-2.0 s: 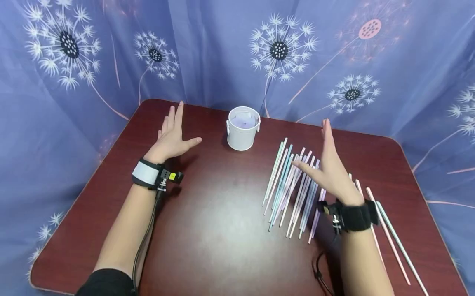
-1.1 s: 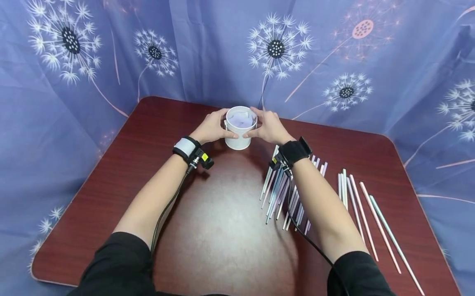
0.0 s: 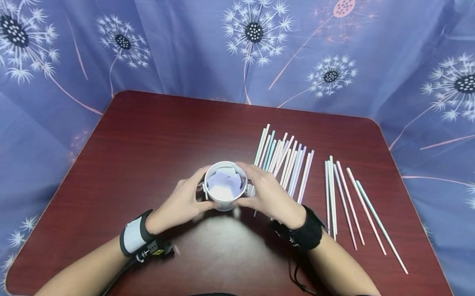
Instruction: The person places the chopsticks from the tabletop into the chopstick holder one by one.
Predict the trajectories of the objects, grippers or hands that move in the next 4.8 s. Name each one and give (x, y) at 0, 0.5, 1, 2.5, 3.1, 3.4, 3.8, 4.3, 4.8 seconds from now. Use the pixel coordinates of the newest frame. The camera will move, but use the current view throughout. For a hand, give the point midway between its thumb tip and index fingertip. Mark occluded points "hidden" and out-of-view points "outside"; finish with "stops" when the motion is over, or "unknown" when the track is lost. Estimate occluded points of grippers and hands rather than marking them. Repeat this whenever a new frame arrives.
blue chopstick: (381, 225) (381, 225) (364, 196) (372, 145) (259, 155) (223, 153) stops
right hand: (238, 183) (361, 165) (372, 193) (404, 146) (283, 153) (259, 147) (266, 145) (289, 131) (368, 122)

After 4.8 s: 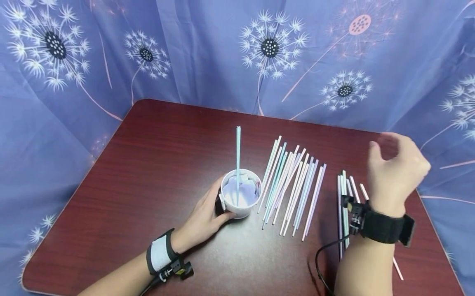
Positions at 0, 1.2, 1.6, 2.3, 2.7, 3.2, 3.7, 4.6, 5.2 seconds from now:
white chopstick holder: (240, 193) (244, 188) (243, 188) (245, 179) stops
pink chopstick: (365, 194) (365, 194) (365, 194) (380, 218) (375, 215) (377, 198) (328, 147) (255, 151) (255, 151)
pink chopstick: (356, 194) (356, 194) (356, 194) (356, 194) (356, 194) (356, 194) (356, 194) (356, 194) (360, 204)
left hand: (235, 195) (244, 190) (243, 190) (245, 180) stops
right hand: (383, 137) (382, 203) (377, 201) (372, 203) (365, 198) (368, 175) (338, 144) (278, 158) (338, 146)

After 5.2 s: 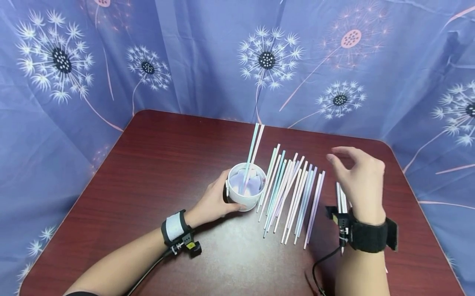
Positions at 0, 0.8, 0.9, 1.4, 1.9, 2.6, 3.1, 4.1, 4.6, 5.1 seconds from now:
pink chopstick: (361, 219) (361, 215) (361, 215) (360, 215) (360, 207) (351, 172) (346, 153) (249, 156) stops
right hand: (335, 152) (364, 199) (364, 200) (360, 202) (358, 194) (357, 158) (354, 153) (285, 162) (321, 152) (372, 156)

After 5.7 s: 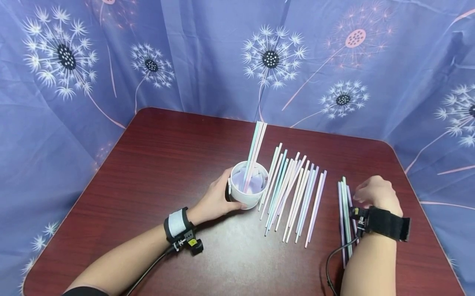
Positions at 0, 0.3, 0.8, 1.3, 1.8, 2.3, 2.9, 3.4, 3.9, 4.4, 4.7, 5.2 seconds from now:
purple chopstick: (353, 214) (352, 214) (355, 214) (363, 209) (383, 165) (365, 154) (300, 163) (266, 156) stops
right hand: (360, 196) (355, 200) (359, 201) (364, 189) (405, 150) (392, 154) (319, 160) (289, 158) (318, 150) (359, 154) (355, 181) (353, 196)

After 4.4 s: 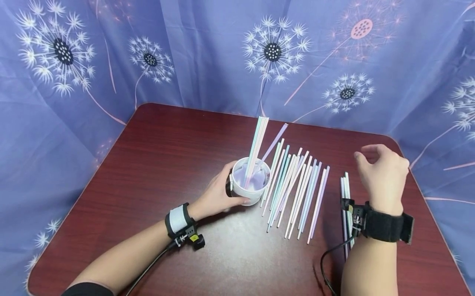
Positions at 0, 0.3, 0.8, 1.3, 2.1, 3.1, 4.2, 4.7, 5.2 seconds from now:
green chopstick: (350, 214) (350, 214) (350, 214) (349, 213) (358, 197) (332, 161) (272, 151) (271, 148) (269, 154)
right hand: (363, 150) (359, 177) (356, 193) (354, 194) (358, 177) (343, 157) (294, 152) (279, 149) (291, 150)

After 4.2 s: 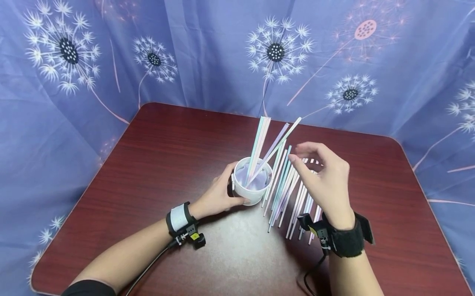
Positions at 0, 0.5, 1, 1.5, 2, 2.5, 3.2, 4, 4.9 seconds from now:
green chopstick: (349, 220) (349, 220) (349, 220) (349, 220) (349, 220) (352, 213) (346, 167) (304, 165) (272, 156)
right hand: (296, 153) (281, 149) (294, 150) (347, 162) (354, 196) (351, 192) (355, 151) (320, 161) (288, 152)

